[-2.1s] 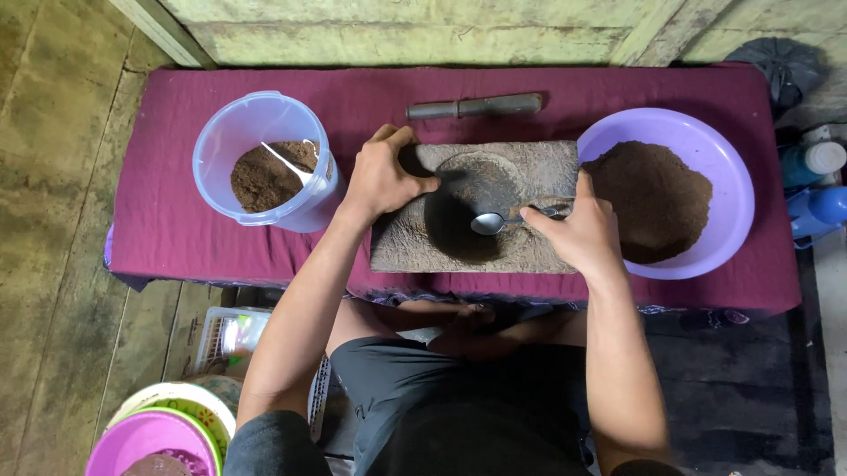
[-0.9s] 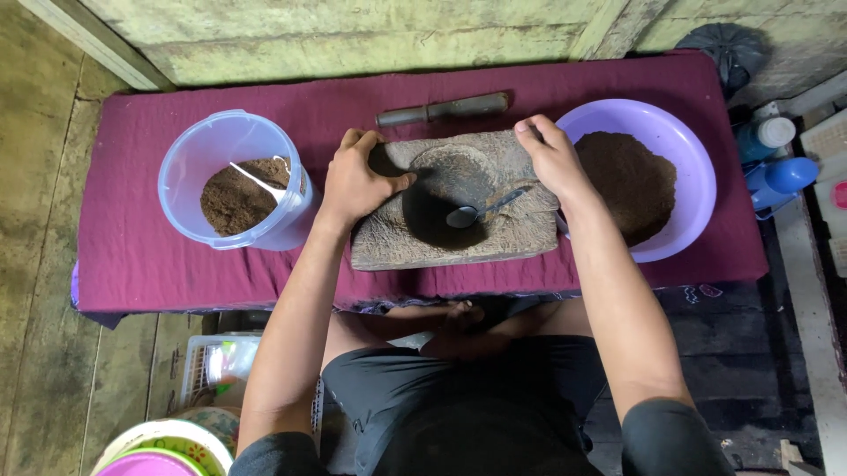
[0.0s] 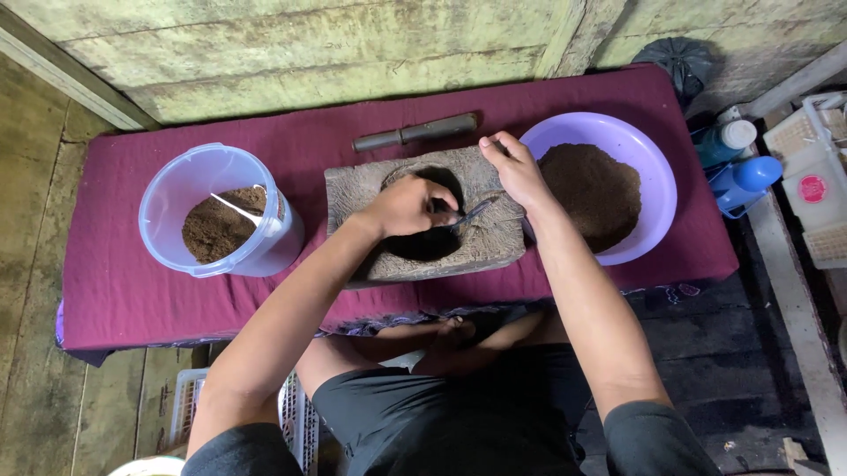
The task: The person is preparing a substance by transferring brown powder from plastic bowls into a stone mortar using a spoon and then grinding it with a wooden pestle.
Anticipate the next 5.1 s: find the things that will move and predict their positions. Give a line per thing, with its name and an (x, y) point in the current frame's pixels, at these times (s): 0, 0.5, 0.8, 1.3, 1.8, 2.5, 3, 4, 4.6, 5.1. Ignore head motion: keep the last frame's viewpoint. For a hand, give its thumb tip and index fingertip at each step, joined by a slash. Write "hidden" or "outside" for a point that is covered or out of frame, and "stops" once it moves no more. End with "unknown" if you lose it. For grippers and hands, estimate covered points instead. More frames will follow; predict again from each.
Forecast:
metal spoon: (463, 218) (450, 195) (394, 191) (274, 183) (182, 219) (199, 228) (197, 246) (215, 240) (231, 232) (231, 225)
rectangular stone mortar: (423, 216) (427, 217) (435, 214) (441, 213) (446, 212) (422, 215) stops
translucent blue plastic bucket: (218, 212) (218, 212) (218, 212) (218, 212) (218, 212) (228, 219) (240, 236) (240, 231) stops
left hand: (455, 221)/(460, 211) (444, 207)/(445, 199) (395, 196)/(393, 193) (219, 171)/(237, 199) (139, 191)/(141, 211) (161, 211)/(160, 227) (165, 235)/(161, 252) (201, 231)/(199, 236) (210, 226)/(205, 227) (196, 215)/(199, 222)
right hand: (481, 141)/(479, 148) (476, 143)/(479, 147) (484, 143)/(487, 147) (486, 139)/(492, 150) (489, 141)/(490, 148) (270, 198)/(262, 156) (273, 188)/(263, 171) (265, 180)/(277, 185) (318, 195)/(306, 165) (472, 193)/(466, 173)

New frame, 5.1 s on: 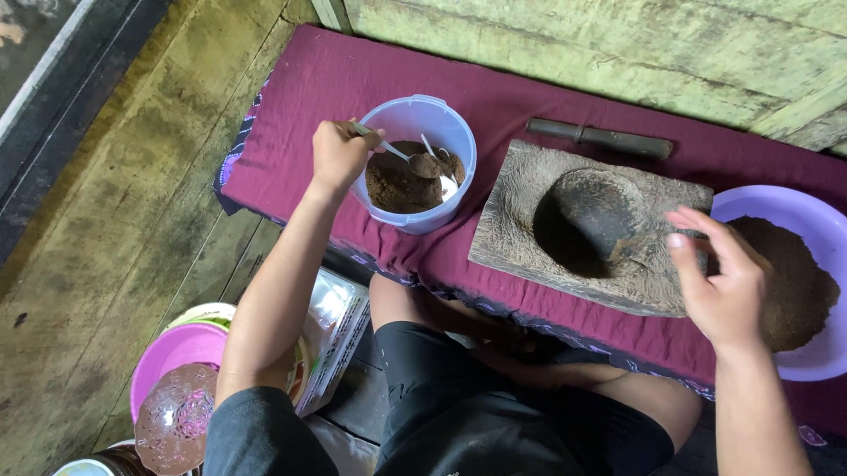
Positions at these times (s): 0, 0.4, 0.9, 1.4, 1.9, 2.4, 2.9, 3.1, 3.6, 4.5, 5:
metal spoon: (398, 153) (390, 147) (390, 144) (454, 132) (587, 193) (492, 138) (381, 138) (392, 137) (398, 146) (410, 162) (395, 150)
left hand: (382, 132)/(382, 140) (370, 128)/(366, 132) (366, 127)/(365, 126) (425, 108)/(430, 111) (579, 177)/(573, 175) (463, 122)/(460, 120) (376, 127)/(374, 129) (388, 125)/(383, 135) (410, 148)/(401, 159) (385, 151)/(401, 156) (373, 131)/(380, 137)
right hand: (675, 233)/(680, 210) (687, 256)/(700, 229) (688, 257)/(701, 225) stops

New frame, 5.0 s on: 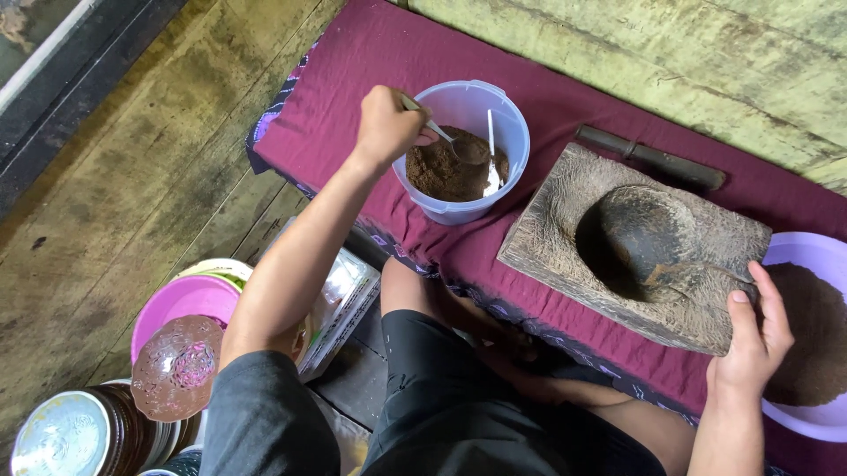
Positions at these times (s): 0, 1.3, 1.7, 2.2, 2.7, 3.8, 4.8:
metal spoon: (445, 136) (630, 158) (661, 246) (613, 139) (430, 136) (439, 125) (432, 122)
left hand: (426, 113)/(433, 120) (597, 127)/(587, 135) (611, 246)/(641, 231) (552, 139)/(563, 142) (407, 123)/(419, 118) (425, 120)/(434, 133) (418, 103)/(416, 114)

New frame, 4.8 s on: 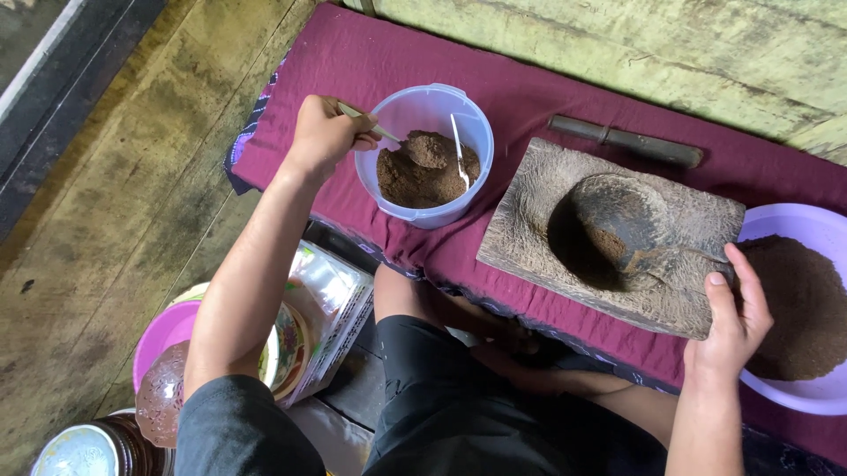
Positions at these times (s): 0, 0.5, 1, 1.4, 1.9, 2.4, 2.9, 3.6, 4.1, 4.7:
metal spoon: (389, 135) (413, 122) (601, 197) (578, 173) (395, 151) (396, 156) (370, 129) stops
translucent blue plastic bucket: (423, 155) (423, 155) (423, 155) (423, 155) (423, 155) (425, 154) (405, 142) (393, 128) stops
left hand: (378, 116)/(377, 127) (403, 107)/(404, 113) (597, 184)/(598, 183) (559, 176)/(572, 173) (387, 125)/(376, 146) (407, 140)/(371, 105) (346, 144)/(362, 121) (349, 113)/(330, 62) (576, 197)/(572, 141) (606, 185)/(580, 158)
right hand: (712, 276)/(732, 247) (712, 276)/(733, 249) (710, 272)/(737, 247) (708, 272)/(735, 247) (711, 273)/(729, 248) (714, 273)/(734, 247) (714, 272)/(732, 245) (712, 270)/(741, 244) (709, 263)/(764, 226) (729, 182)/(745, 152)

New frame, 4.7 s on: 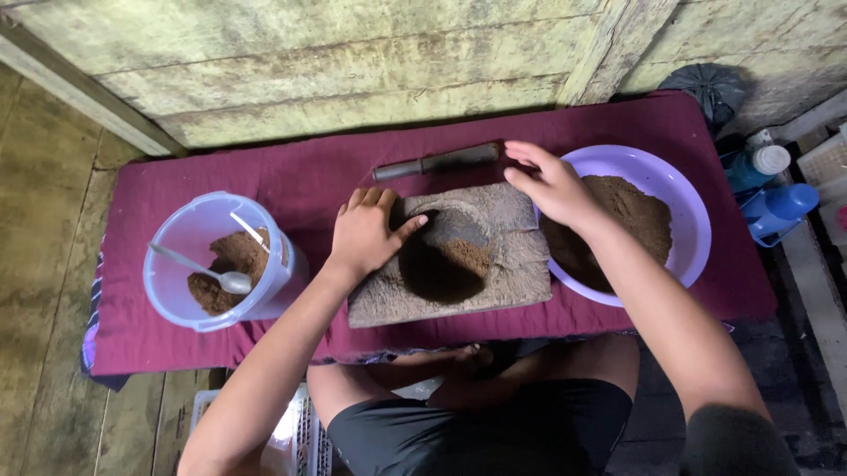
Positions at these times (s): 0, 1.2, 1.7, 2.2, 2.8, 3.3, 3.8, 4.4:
rectangular stone mortar: (449, 254) (450, 260) (451, 261) (448, 255) (451, 254) (449, 269) (453, 289) (456, 278)
dark pestle: (437, 163) (437, 164) (444, 156) (443, 104) (496, 110) (532, 235) (496, 274) (490, 287)
left hand: (422, 219)/(396, 205) (415, 210)/(398, 203) (415, 211)/(399, 205) (415, 208)/(397, 200) (419, 211)/(392, 202) (421, 238)/(384, 222) (424, 255)/(385, 243) (426, 245)/(392, 228)
right hand: (503, 173)/(503, 145) (418, 180)/(421, 164) (428, 168)/(431, 157) (437, 121)/(439, 103) (485, 137)/(483, 126) (514, 240)/(518, 222) (471, 274)/(486, 269) (488, 292)/(486, 295)

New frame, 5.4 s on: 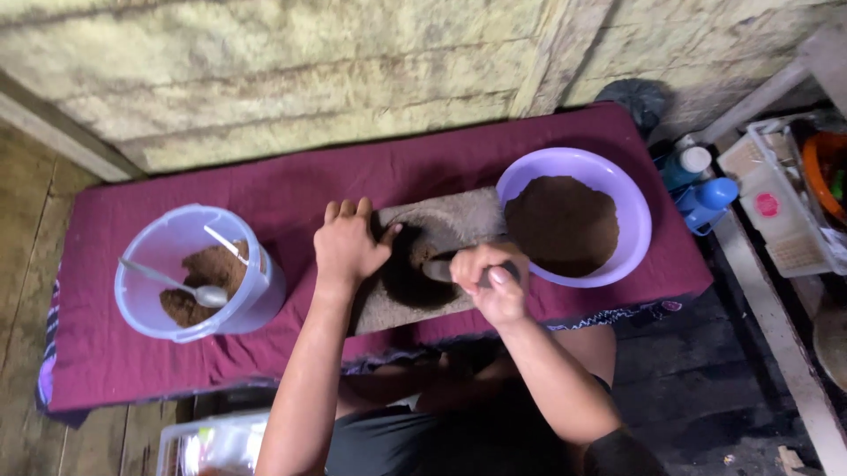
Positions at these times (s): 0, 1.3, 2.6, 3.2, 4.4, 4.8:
dark pestle: (470, 270) (453, 266) (486, 302) (474, 292) (490, 282) (490, 285)
right hand: (491, 270)/(474, 286) (477, 265)/(457, 281) (525, 330)/(490, 330) (502, 316)/(484, 328) (546, 294)/(513, 303) (561, 301)/(517, 310)

